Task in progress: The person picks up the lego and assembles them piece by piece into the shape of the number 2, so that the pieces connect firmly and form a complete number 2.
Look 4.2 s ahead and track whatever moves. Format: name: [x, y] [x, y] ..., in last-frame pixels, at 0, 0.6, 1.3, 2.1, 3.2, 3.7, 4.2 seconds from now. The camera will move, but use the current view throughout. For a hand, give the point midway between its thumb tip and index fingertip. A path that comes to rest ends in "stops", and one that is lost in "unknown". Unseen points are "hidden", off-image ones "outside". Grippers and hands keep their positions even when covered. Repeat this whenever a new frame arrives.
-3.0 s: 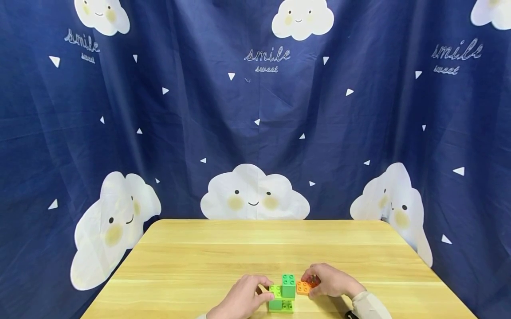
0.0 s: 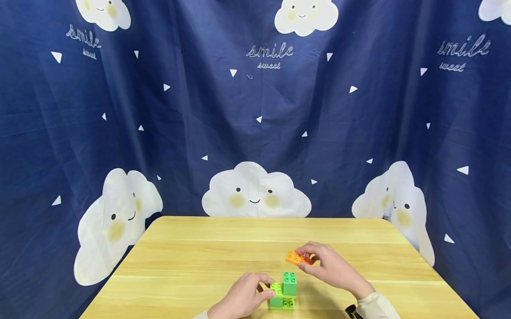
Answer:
orange flat lego plate: [299, 259] [293, 262] [289, 265] [285, 271] [284, 274] stops
left hand: [276, 293] [276, 292] [276, 292] [275, 293] [275, 285] [273, 278] [276, 283]
right hand: [295, 261] [290, 264] [286, 268] [282, 273] stops

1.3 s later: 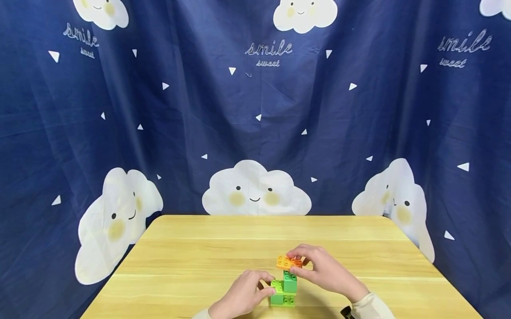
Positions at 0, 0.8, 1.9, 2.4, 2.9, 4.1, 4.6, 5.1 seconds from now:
orange flat lego plate: [289, 263] [285, 269] [284, 272] [282, 276] [282, 275] [281, 269] stops
left hand: [276, 290] [275, 291] [275, 283] [273, 276] [276, 281] [275, 271] stops
right hand: [286, 266] [282, 272] [284, 276] [284, 274] [284, 274] stops

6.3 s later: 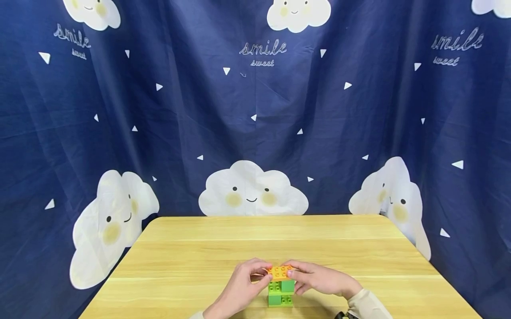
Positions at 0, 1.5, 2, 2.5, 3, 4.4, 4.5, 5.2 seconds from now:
right hand: [283, 274] [284, 275] [284, 278] [282, 280] [282, 280] [293, 273] [294, 274] [293, 283]

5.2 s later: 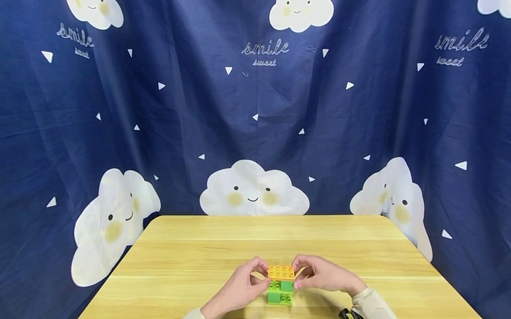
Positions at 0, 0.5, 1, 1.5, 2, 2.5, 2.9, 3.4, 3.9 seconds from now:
orange flat lego plate: [281, 272] [281, 272] [280, 267] [279, 264] [279, 263] [277, 262] [277, 262] [276, 265] [276, 268]
right hand: [294, 283] [293, 283] [291, 277] [289, 271] [288, 270] [287, 272] stops

